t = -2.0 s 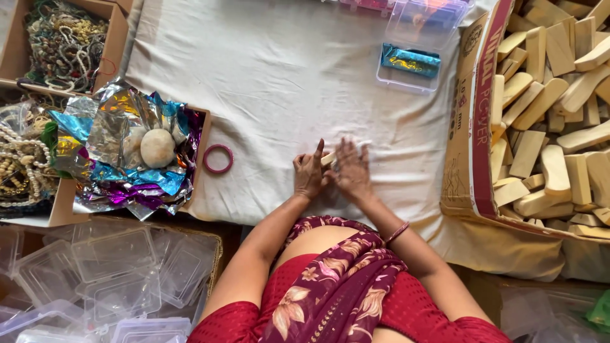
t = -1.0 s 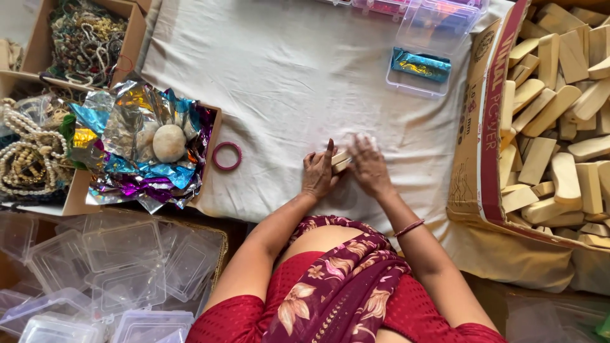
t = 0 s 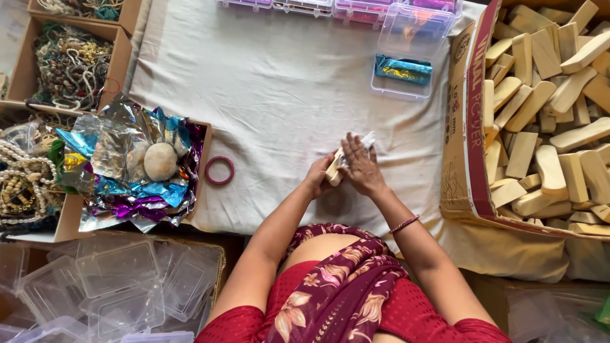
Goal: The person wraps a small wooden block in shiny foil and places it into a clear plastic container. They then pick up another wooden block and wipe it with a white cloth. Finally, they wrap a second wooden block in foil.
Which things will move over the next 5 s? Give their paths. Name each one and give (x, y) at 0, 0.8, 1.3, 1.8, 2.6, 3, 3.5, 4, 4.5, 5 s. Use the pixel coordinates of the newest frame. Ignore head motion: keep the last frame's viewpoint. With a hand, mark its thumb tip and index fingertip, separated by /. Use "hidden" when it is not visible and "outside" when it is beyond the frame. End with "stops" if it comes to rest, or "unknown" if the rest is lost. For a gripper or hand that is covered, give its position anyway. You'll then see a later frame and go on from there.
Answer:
pair of pale wooden blocks: (337, 166) (335, 151) (329, 146) (345, 160) (348, 156) (354, 153) (354, 155) (344, 160) (351, 158) (347, 163)
small white cloth: (362, 145) (348, 160) (341, 159) (351, 150) (379, 140) (359, 144) (390, 143) (371, 137) (376, 163) (367, 142)
left hand: (332, 154)/(339, 156) (328, 151)/(332, 139) (333, 148)/(323, 133) (333, 172)/(333, 143) (335, 171)/(328, 137) (327, 166)/(330, 139) (340, 177)/(332, 139) (340, 176)/(334, 136) (349, 169)/(349, 142) (341, 153)/(355, 158)
right hand: (338, 166)/(344, 138) (333, 175)/(336, 154) (330, 166)/(341, 147) (333, 179)/(333, 150) (342, 166)/(363, 137) (342, 175)/(343, 151) (388, 160)/(380, 144) (346, 161)/(354, 140) (375, 164)/(378, 150) (368, 142)/(368, 126)

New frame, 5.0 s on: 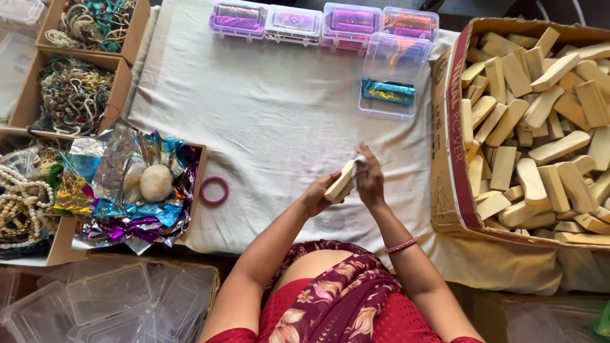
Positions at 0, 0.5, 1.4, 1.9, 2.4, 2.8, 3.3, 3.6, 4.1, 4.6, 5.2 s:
pair of pale wooden blocks: (341, 181) (346, 182) (333, 183) (330, 181) (343, 179) (329, 178) (342, 176) (346, 175) (353, 173) (354, 163) (340, 168)
small white cloth: (359, 161) (355, 159) (346, 156) (357, 151) (349, 156) (348, 185) (352, 175) (355, 169) (372, 166) (367, 168) (351, 192)
left hand: (335, 172)/(348, 176) (343, 177)/(350, 177) (333, 164)/(344, 161) (329, 163)/(345, 166) (343, 167)/(351, 167) (327, 168)/(315, 149) (330, 190)/(326, 153) (326, 187)/(328, 153) (344, 179)/(356, 163) (345, 163)/(358, 164) (339, 165)/(328, 148)
right hand: (360, 161)/(360, 146) (359, 156)/(353, 152) (333, 168)/(331, 150) (329, 176)/(335, 146) (355, 149)/(340, 151) (338, 193)/(338, 167) (341, 179)/(347, 155) (324, 198)/(328, 169) (367, 177)/(367, 163) (338, 196)/(347, 169) (346, 185)/(340, 177)

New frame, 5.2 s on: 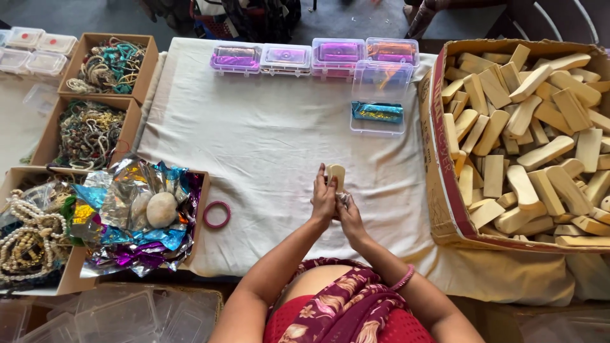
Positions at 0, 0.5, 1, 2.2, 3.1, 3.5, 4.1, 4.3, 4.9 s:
pair of pale wooden blocks: (335, 180) (344, 218) (339, 232) (332, 193) (330, 183) stops
small white cloth: (344, 199) (355, 196) (346, 206) (340, 174) (372, 171) (379, 174) stops
round pale stone: (161, 210) (161, 210) (161, 210) (161, 210) (161, 210) (178, 189) (181, 188) (183, 189) (171, 191)
blue and silver foil sheet: hidden hidden hidden hidden (121, 180) (121, 180) (121, 180) (132, 171) (155, 173)
left hand: (333, 177)/(323, 163) (351, 215)/(352, 203) (336, 216)/(349, 214) (332, 192)/(336, 181) (210, 195)/(210, 188) (196, 193)/(174, 179) (197, 197)/(177, 180) (199, 198)/(177, 179) (190, 195)/(161, 184)
right hand: (341, 196)/(336, 190) (360, 195)/(362, 180) (347, 217)/(351, 195) (347, 162)/(332, 166) (361, 171)/(372, 157) (251, 196)/(240, 190) (213, 202)/(214, 206) stops

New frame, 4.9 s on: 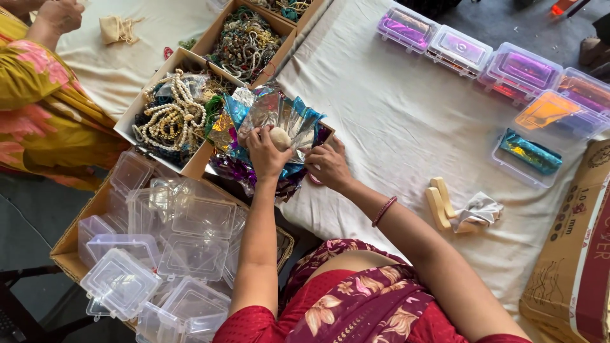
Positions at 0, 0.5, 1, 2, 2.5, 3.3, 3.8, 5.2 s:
pair of pale wooden blocks: (439, 202) (439, 202) (439, 202) (446, 200) (465, 190) (416, 191) (425, 191) (422, 185)
blue and silver foil sheet: (289, 124) (312, 149) (343, 155) (399, 166) (395, 171) (412, 172) (412, 172) (416, 168)
left hand: (288, 148)/(270, 128) (285, 146)/(264, 126) (284, 147)/(267, 125) (395, 203)/(389, 173) (395, 216)/(401, 183) (394, 209)/(404, 173) (392, 197)/(406, 182) (406, 186)/(403, 182)
right hand: (306, 166)/(306, 163) (328, 187)/(328, 185) (375, 184)/(374, 177) (429, 218)/(457, 193) (448, 204)/(457, 198) (415, 207)/(421, 184) (414, 223)/(436, 190) (427, 192)/(435, 191)

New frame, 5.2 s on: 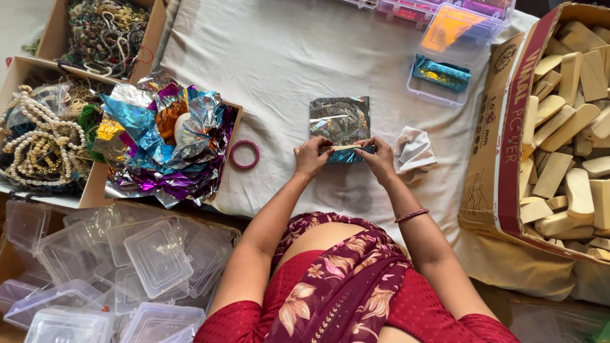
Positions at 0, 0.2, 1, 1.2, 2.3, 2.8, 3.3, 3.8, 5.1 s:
blue and silver foil sheet: (339, 129) (338, 128) (337, 130) (336, 130) (340, 136) (338, 131) (339, 132) (339, 137) (339, 143)
right hand: (355, 150)/(362, 147) (354, 149)/(361, 145) (345, 164)/(340, 153) (345, 164)/(339, 150) (355, 115)/(343, 116) (347, 159)/(346, 140) (348, 161)/(349, 142) (350, 154)/(349, 142) (348, 141)/(344, 136)

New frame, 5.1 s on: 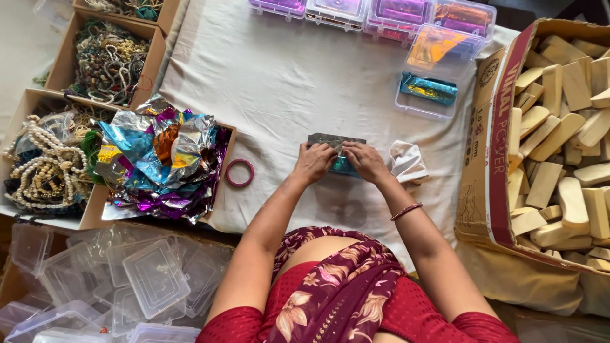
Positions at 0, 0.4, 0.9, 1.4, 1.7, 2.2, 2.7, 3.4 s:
left hand: (337, 159)/(333, 156) (334, 157)/(333, 155) (334, 160)/(331, 156) (334, 152)/(333, 135) (330, 161)/(328, 145) (326, 154)/(330, 153) (323, 156)/(331, 150) (318, 162)/(328, 152)
right hand: (346, 152)/(342, 147) (342, 146)/(344, 130) (342, 149)/(344, 144) (341, 159)/(335, 148) (341, 157)/(336, 149) (345, 156)/(340, 154) (348, 166)/(343, 154) (351, 167)/(343, 157)

